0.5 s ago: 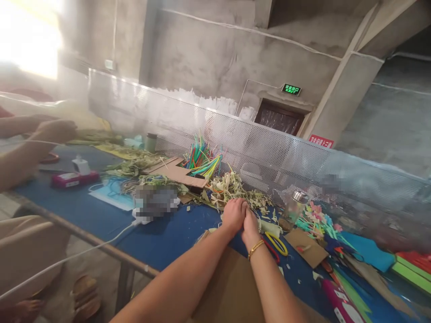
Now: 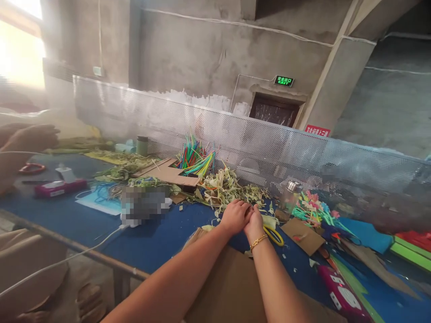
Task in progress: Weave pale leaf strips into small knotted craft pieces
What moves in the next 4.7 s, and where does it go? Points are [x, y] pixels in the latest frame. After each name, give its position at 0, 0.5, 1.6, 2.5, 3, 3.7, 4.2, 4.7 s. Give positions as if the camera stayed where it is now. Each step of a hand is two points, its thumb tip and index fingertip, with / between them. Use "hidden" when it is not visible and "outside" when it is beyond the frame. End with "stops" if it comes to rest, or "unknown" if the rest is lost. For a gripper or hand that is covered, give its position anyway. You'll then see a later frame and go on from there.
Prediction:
left hand: [255, 212]/[251, 211] [251, 212]/[251, 210] [251, 213]/[248, 213] [250, 214]/[248, 214] [250, 217]/[248, 213] [252, 217]/[251, 211] [251, 217]/[251, 211] [236, 210]/[242, 205]
right hand: [254, 201]/[249, 207] [253, 203]/[252, 211] [255, 202]/[254, 213] [256, 205]/[254, 212] [256, 204]/[255, 214] [259, 202]/[254, 215] [257, 201]/[252, 212] unknown

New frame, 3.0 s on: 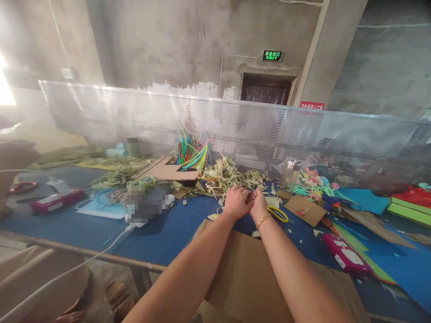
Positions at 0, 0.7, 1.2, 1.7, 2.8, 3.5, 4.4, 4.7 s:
single wide pale husk leaf: [272, 203] [272, 203] [272, 203] [272, 203] [254, 179] [240, 189] [252, 184] [252, 184]
left hand: [253, 200]/[251, 197] [255, 200]/[253, 194] [254, 200]/[254, 195] [239, 195]/[244, 190] [245, 189]/[244, 194] [233, 185]/[234, 190] [250, 197]/[252, 191] [250, 199]/[253, 191]

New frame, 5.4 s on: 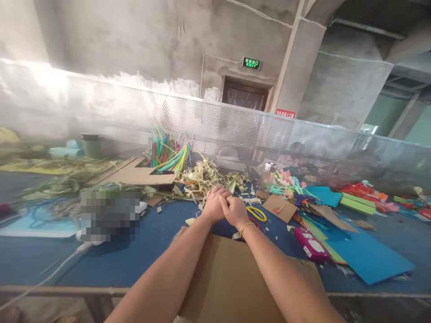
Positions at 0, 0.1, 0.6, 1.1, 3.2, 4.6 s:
pile of pale knotted leaf strips: [203, 178] [203, 178] [203, 178] [203, 178] [222, 175] [226, 178]
left hand: [229, 203]/[234, 197] [229, 203]/[235, 198] [231, 203]/[234, 199] [232, 204]/[234, 199] [232, 212]/[230, 209] [230, 212]/[228, 210]
right hand: [220, 198]/[224, 209] [220, 198]/[224, 209] [221, 198]/[224, 209] [221, 198]/[224, 209] [232, 166]/[232, 165] [230, 166]/[228, 159]

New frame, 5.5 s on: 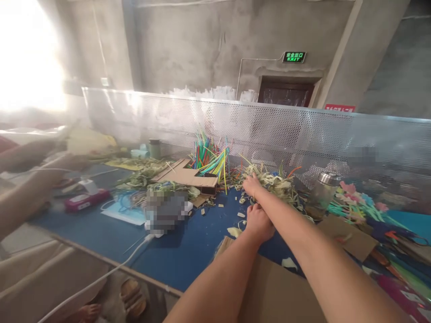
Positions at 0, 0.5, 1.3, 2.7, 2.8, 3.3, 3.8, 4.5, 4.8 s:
pile of pale knotted leaf strips: [268, 184] [264, 186] [286, 195] stops
bunch of long pale green husk leaves: hidden hidden hidden [214, 201] [214, 201] [249, 162] [269, 192] [271, 190] [270, 188]
left hand: [278, 223]/[275, 215] [277, 227]/[272, 222] [269, 218]/[269, 217] [266, 208]/[273, 203] [255, 207]/[261, 202] [239, 171]/[238, 174] [260, 187]/[263, 192] [270, 196]/[265, 194] [269, 197]/[266, 192]
right hand: [247, 188]/[244, 190] [264, 179]/[264, 176] [277, 219]/[272, 213] [279, 221]/[274, 220] [276, 223]/[271, 221] [272, 222]/[269, 218] [274, 218]/[274, 207] [280, 212]/[281, 210] [284, 209]/[276, 214]

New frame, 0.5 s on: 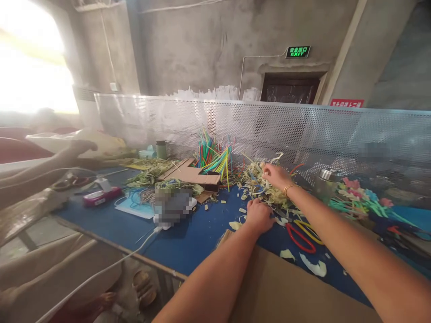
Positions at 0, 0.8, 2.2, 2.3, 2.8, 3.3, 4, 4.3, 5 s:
pile of pale knotted leaf strips: [264, 183] [284, 190] stops
bunch of long pale green husk leaves: hidden hidden [215, 197] [215, 197] [248, 160] [267, 188] [269, 185] [269, 184] [263, 188]
left hand: [276, 221]/[272, 217] [269, 212]/[269, 213] [266, 204]/[273, 199] [255, 203]/[261, 198] [239, 168]/[238, 171] [259, 183]/[262, 188] [269, 192]/[264, 190] [268, 193]/[265, 188] [274, 191]/[269, 198]
right hand: [264, 176]/[264, 173] [276, 213]/[271, 208] [277, 216]/[273, 215] [275, 218]/[271, 216] [271, 216]/[269, 213] [273, 212]/[273, 203] [279, 207]/[280, 205] [282, 205]/[276, 209] [286, 210]/[281, 202]

